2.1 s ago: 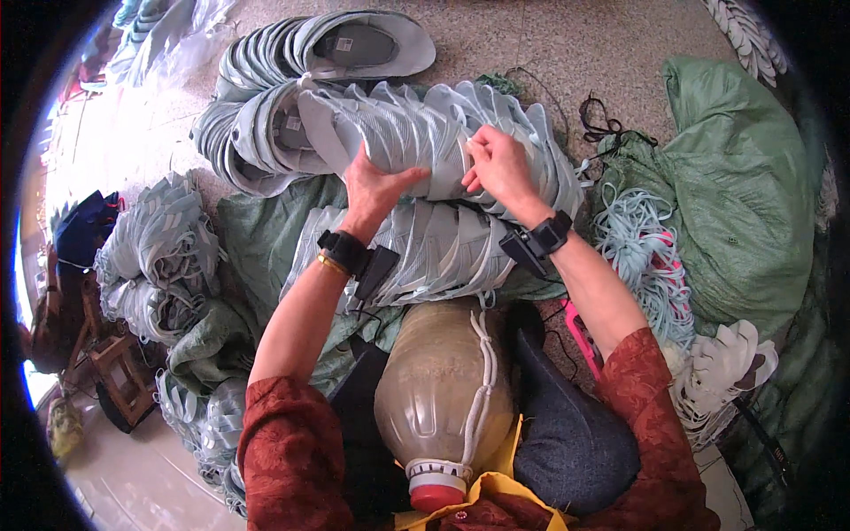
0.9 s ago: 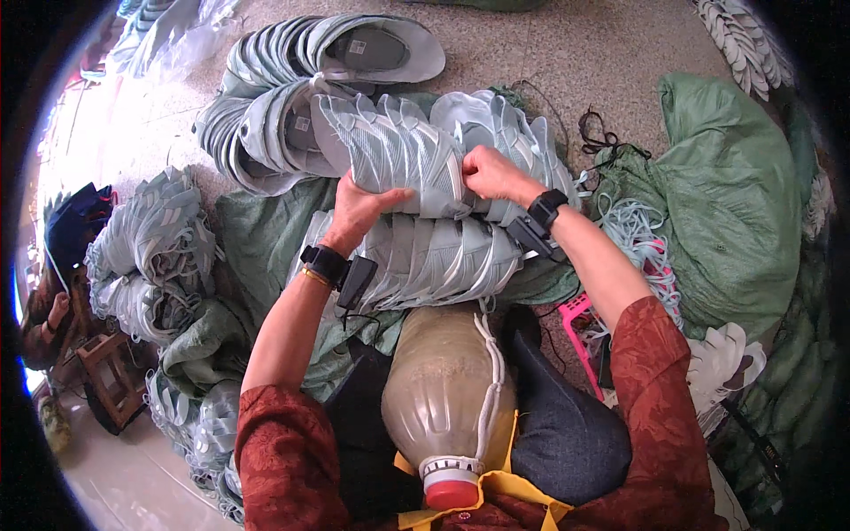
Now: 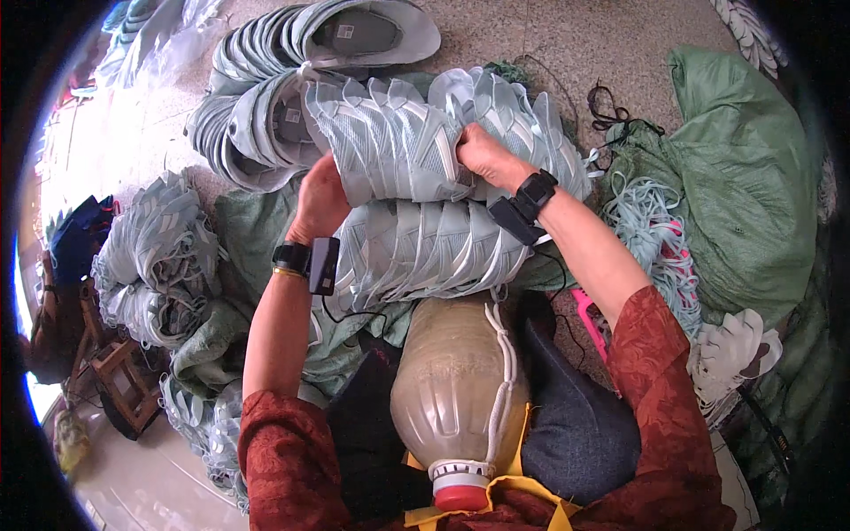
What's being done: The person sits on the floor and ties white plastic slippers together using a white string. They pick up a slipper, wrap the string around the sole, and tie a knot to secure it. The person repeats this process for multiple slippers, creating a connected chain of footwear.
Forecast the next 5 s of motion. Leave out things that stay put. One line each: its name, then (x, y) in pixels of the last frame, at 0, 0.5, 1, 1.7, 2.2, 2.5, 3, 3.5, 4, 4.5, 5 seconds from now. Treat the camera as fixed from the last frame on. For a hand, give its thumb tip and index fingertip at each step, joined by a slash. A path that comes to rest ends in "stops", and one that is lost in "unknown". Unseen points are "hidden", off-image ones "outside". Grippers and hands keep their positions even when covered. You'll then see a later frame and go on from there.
stack of pale blue shoe uppers: (438, 141) (446, 143) (441, 145) (455, 142) (463, 149) (457, 137) (397, 146) (406, 123) (372, 124) (353, 133) (338, 167)
white string: hidden hidden hidden hidden hidden hidden hidden hidden (323, 167) (308, 200) (316, 170)
left hand: (339, 164)/(362, 146) (401, 155)/(407, 141) (396, 155)/(403, 142) (433, 144)/(435, 124) (442, 151)/(443, 127) (432, 145)/(433, 120) (376, 152)/(374, 144) (382, 146)/(375, 144) (283, 173)/(273, 186) (269, 222)/(263, 227) (307, 294)/(299, 286)
right hand: (439, 149)/(435, 153) (447, 152)/(457, 145) (435, 153)/(429, 147) (500, 123)/(504, 123) (559, 151)/(565, 137) (577, 149)/(572, 134) (469, 123)/(491, 90) (356, 174)/(349, 153) (372, 164)/(355, 148) (341, 175)/(340, 172) (313, 163)/(316, 156)

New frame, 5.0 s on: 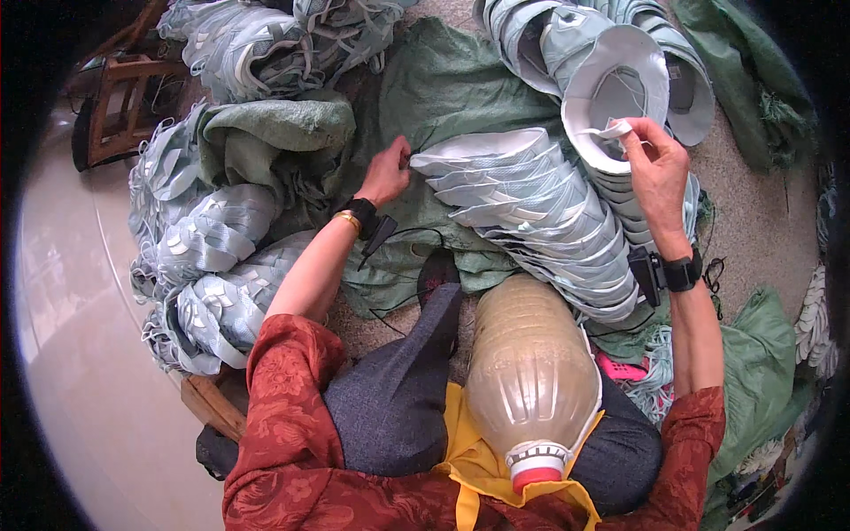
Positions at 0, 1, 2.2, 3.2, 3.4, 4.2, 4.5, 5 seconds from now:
stack of pale blue shoe uppers: (631, 153) (630, 181) (653, 138) (658, 151) stops
white string: (611, 130) (641, 106) (597, 126) (516, 98) (541, 120) (602, 141) (591, 108) (593, 133)
left hand: (407, 171)/(406, 157) (546, 124)/(535, 124) (598, 120)/(586, 121) (571, 152)/(567, 139) (573, 138)/(558, 166) (614, 128)/(608, 126) (590, 122)/(583, 105) (578, 140)/(594, 126)
right hand: (622, 127)/(620, 123) (665, 114)/(641, 119) (608, 135)/(610, 136) (548, 113)/(543, 111) (589, 134)/(586, 126) (586, 141)/(577, 141) (590, 121)/(581, 135) (592, 122)/(587, 135)

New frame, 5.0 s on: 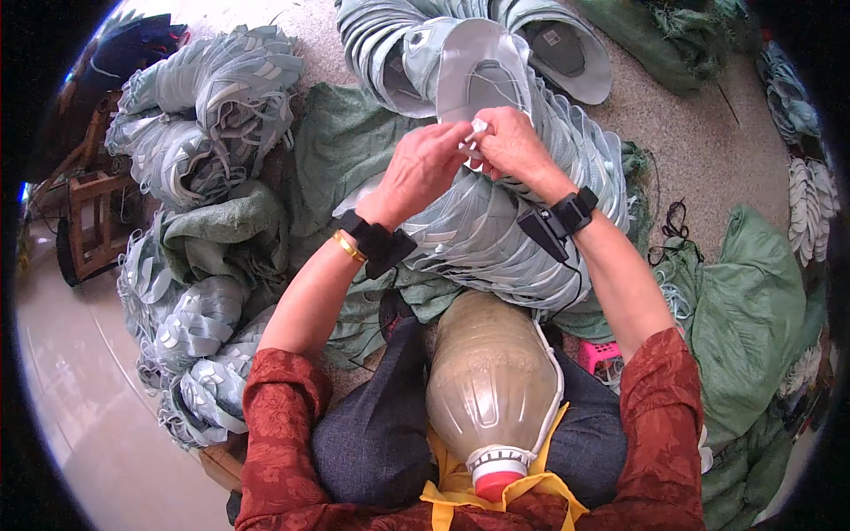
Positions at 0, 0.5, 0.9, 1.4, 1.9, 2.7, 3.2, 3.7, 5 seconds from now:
stack of pale blue shoe uppers: (547, 122) (543, 123) (542, 123) (542, 128) (552, 127) (543, 142) (519, 124) (525, 115) (542, 123)
stack of pale blue shoe uppers: (481, 232) (481, 232) (481, 232) (481, 232) (476, 236) (471, 257) (457, 241) (456, 240) (491, 244)
white string: (473, 138) (467, 156) (460, 160) (471, 170) (493, 182) (483, 213) (464, 185) (473, 177) (512, 186)
left hand: (459, 151)/(467, 131) (460, 153)/(454, 158) (444, 153)/(438, 150) (413, 159)/(401, 163) (456, 138)/(458, 167) (380, 156)/(372, 185) (418, 193)/(399, 190) (446, 178)/(454, 186) (511, 195)/(480, 194)
right hand: (469, 128)/(472, 141) (466, 167)/(471, 155) (476, 163)/(485, 159) (530, 203)/(531, 207) (533, 137)/(527, 169) (590, 208)/(596, 221) (523, 201)/(528, 199) (514, 164)/(504, 184) (569, 157)/(561, 190)

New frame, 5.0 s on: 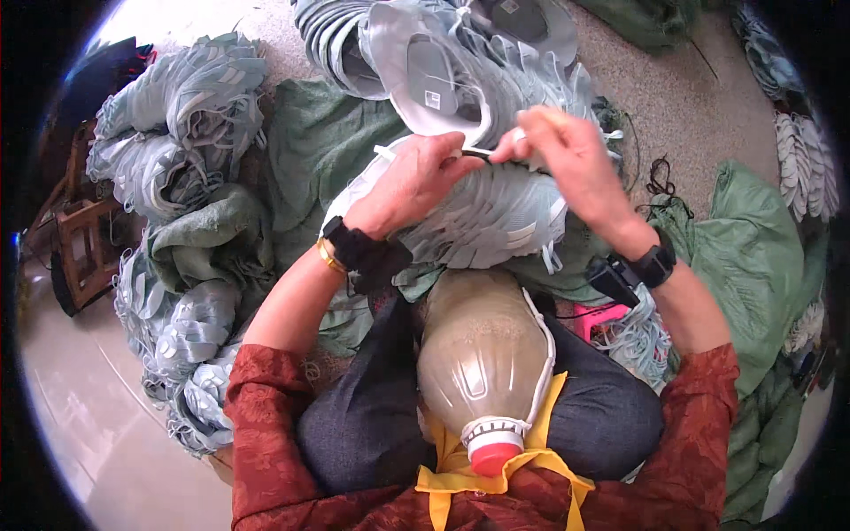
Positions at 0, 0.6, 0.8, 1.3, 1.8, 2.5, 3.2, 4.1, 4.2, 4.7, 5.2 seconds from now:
stack of pale blue shoe uppers: (458, 212) (445, 215) (444, 215) (445, 212) (441, 212) (442, 211) (444, 212) (437, 217) stops
white string: (475, 153) (435, 137) (433, 140) (427, 111) (436, 107) (451, 128) (453, 131) (457, 144) (460, 144) (446, 140) (429, 135)
left hand: (478, 163)/(447, 166) (431, 122)/(428, 158) (423, 115)/(425, 151) (403, 72)/(384, 63) (453, 141)/(439, 140) (448, 133)/(444, 131) (454, 133)/(440, 139) (423, 132)/(406, 132) (421, 132)/(405, 131) (326, 104)/(319, 113) (275, 100)/(273, 107)
right hand: (526, 115)/(525, 150) (439, 133)/(444, 135) (440, 133)/(446, 132) (439, 124)/(454, 136) (451, 114)/(459, 123) (461, 121)/(464, 126) (464, 136)/(473, 136) (526, 151)/(536, 156) (528, 152)/(537, 158) (535, 165)/(534, 165) (540, 163)/(538, 158)

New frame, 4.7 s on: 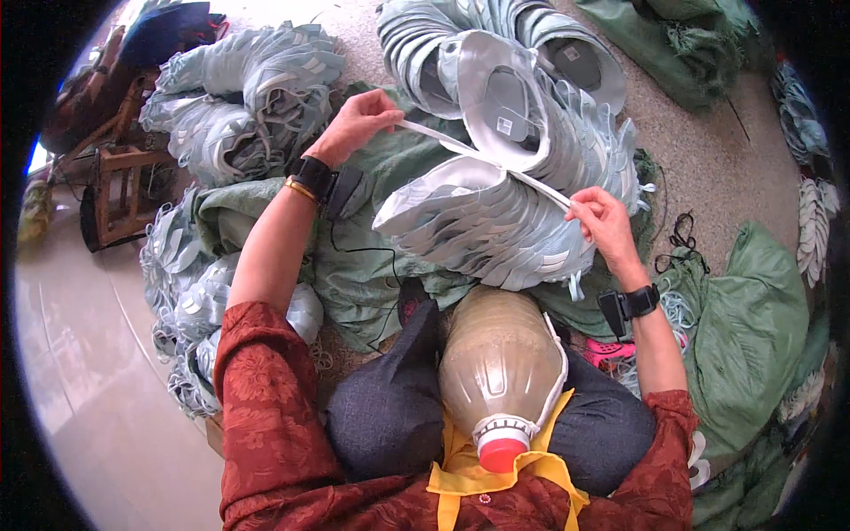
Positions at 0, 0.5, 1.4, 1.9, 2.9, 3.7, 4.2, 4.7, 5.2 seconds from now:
stack of pale blue shoe uppers: (558, 126) (558, 126) (558, 126) (553, 130) (579, 127) hidden (144, 160) (136, 171) (136, 171)
stack of pale blue shoe uppers: (485, 231) (485, 231) (503, 234) (508, 232) (541, 243) (190, 177) (235, 123) (228, 145) (225, 155)
white string: (502, 167) (490, 160) (509, 172) (511, 176) (541, 180) (115, 69) hidden hidden hidden
left hand: (402, 113)/(394, 120) (356, 98)/(353, 104) (476, 222)/(458, 190) (491, 214)/(473, 198) (521, 212)/(514, 202) (101, 149)/(111, 112) (185, 168)/(186, 172) (193, 165)/(169, 164) (241, 196)/(210, 185)
right hand: (574, 202)/(573, 202) (579, 202)/(578, 197) (598, 245)/(612, 238) (595, 221)/(617, 222) (655, 242)/(653, 223) unknown

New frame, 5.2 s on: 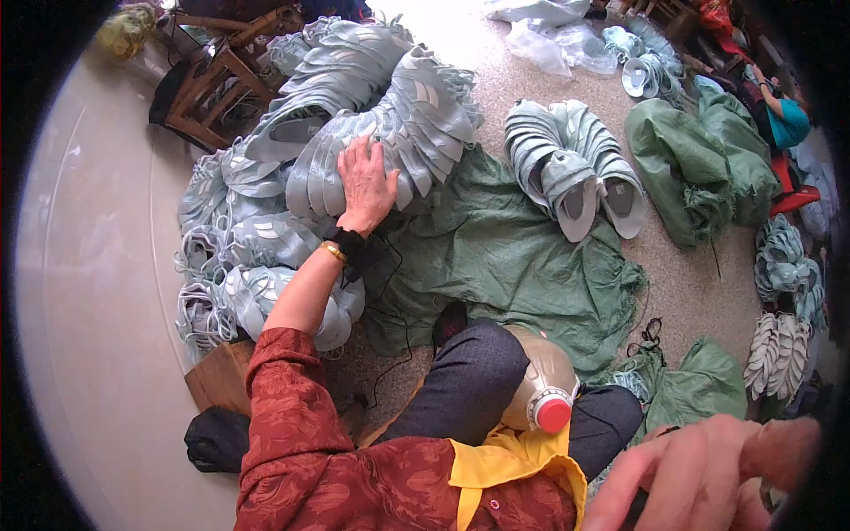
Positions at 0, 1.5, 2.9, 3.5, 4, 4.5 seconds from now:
stack of pale blue shoe uppers: (398, 135) (427, 182) stops

